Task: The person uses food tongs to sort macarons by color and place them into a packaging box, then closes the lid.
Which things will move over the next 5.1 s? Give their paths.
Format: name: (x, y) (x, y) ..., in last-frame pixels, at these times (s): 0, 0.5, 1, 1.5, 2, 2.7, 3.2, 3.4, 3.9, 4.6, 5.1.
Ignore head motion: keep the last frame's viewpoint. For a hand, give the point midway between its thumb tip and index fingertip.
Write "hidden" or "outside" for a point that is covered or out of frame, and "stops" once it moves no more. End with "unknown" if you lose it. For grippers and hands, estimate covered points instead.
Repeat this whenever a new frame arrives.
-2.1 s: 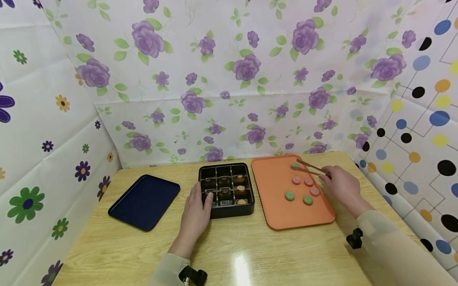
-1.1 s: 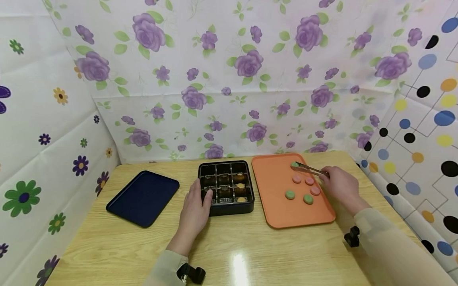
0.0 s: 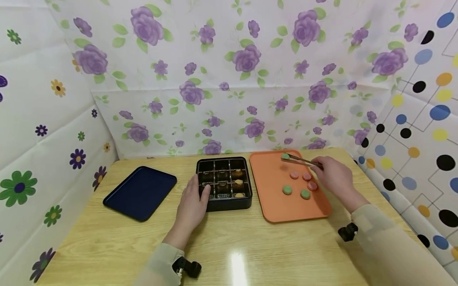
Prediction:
metal food tongs: (301, 162) (284, 166) (263, 173) (250, 181) (246, 185) (244, 188) (244, 188) (245, 187) (258, 179) (285, 176) (296, 178)
green macaron: (286, 156) (265, 162) (244, 170) (230, 180) (225, 186) (224, 190) (224, 194) stops
right hand: (305, 165) (289, 170) (269, 176) (256, 182) (252, 186) (249, 188) (249, 187) (250, 187) (263, 181) (288, 180) (300, 181)

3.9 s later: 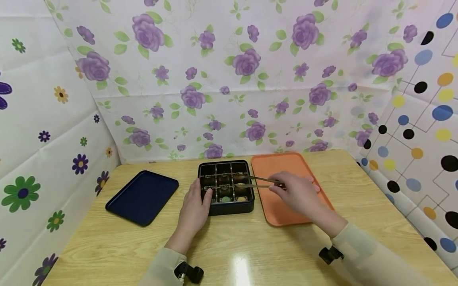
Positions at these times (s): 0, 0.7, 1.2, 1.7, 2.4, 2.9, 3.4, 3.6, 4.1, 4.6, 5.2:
metal food tongs: (260, 182) (286, 178) (298, 180) (307, 187) (313, 192) (312, 194) (312, 194) (312, 194) (312, 194) (310, 190) (304, 184)
green macaron: (289, 193) (289, 193) (289, 193) (289, 193) (289, 193) (289, 193) (289, 193) (289, 192) (290, 191) (288, 187) (282, 181)
right hand: (265, 184) (290, 182) (302, 183) (310, 190) (314, 194) (314, 196) (314, 197) (314, 196) (314, 196) (313, 193) (307, 186)

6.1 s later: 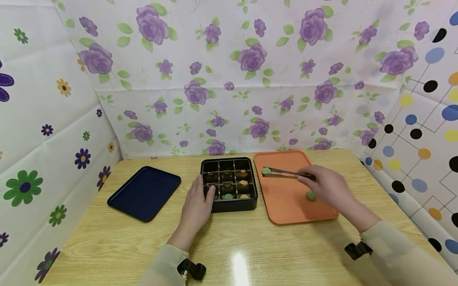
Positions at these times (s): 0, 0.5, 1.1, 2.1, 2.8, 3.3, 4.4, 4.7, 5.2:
metal food tongs: (288, 174) (272, 172) (252, 173) (247, 176) (252, 174) (269, 173) (311, 181) (318, 184) (326, 190)
green macaron: (266, 171) (251, 170) (232, 172) (227, 177) (227, 183) stops
right hand: (292, 177) (277, 173) (257, 173) (250, 177) (256, 176) (274, 176) (312, 183) (321, 186) (329, 192)

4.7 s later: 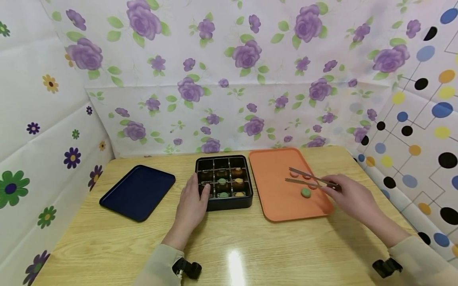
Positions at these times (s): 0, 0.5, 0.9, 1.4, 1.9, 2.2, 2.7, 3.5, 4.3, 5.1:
metal food tongs: (313, 181) (320, 187) (327, 191) (329, 195) (330, 196) (330, 196) (329, 195) (309, 180) (273, 168) (255, 162)
green macaron: (306, 192) (306, 192) (306, 192) (306, 192) (306, 192) (306, 192) (305, 190) (286, 176) (252, 166) (234, 160)
right hand: (315, 183) (323, 189) (329, 194) (331, 198) (333, 199) (333, 198) (332, 197) (311, 184) (279, 170) (259, 165)

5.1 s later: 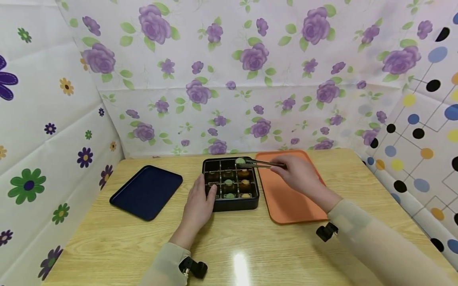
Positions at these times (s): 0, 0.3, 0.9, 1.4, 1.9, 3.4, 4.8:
metal food tongs: (261, 164) (255, 163) (250, 163) (247, 165) (247, 165) (272, 167) (308, 170)
green macaron: (240, 161) (235, 161) (231, 161) (229, 163) (229, 171) stops
right hand: (266, 167) (260, 165) (254, 165) (250, 167) (250, 168) (276, 171) (310, 172)

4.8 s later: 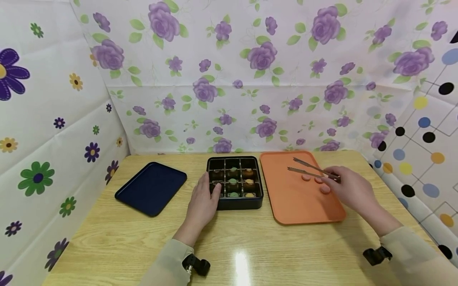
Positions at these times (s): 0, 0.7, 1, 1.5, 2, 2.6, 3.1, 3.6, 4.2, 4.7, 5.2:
metal food tongs: (313, 171) (324, 177) (327, 179) (327, 181) (324, 183) (324, 183) (324, 182) (320, 179) (305, 176) (288, 174) (273, 175)
pink macaron: (306, 176) (306, 176) (306, 176) (306, 176) (306, 176) (303, 179) (303, 177) (299, 173) (285, 170) (267, 169) (251, 171)
right hand: (316, 174) (326, 181) (329, 184) (329, 186) (327, 188) (325, 187) (325, 187) (321, 183) (309, 180) (292, 178) (277, 178)

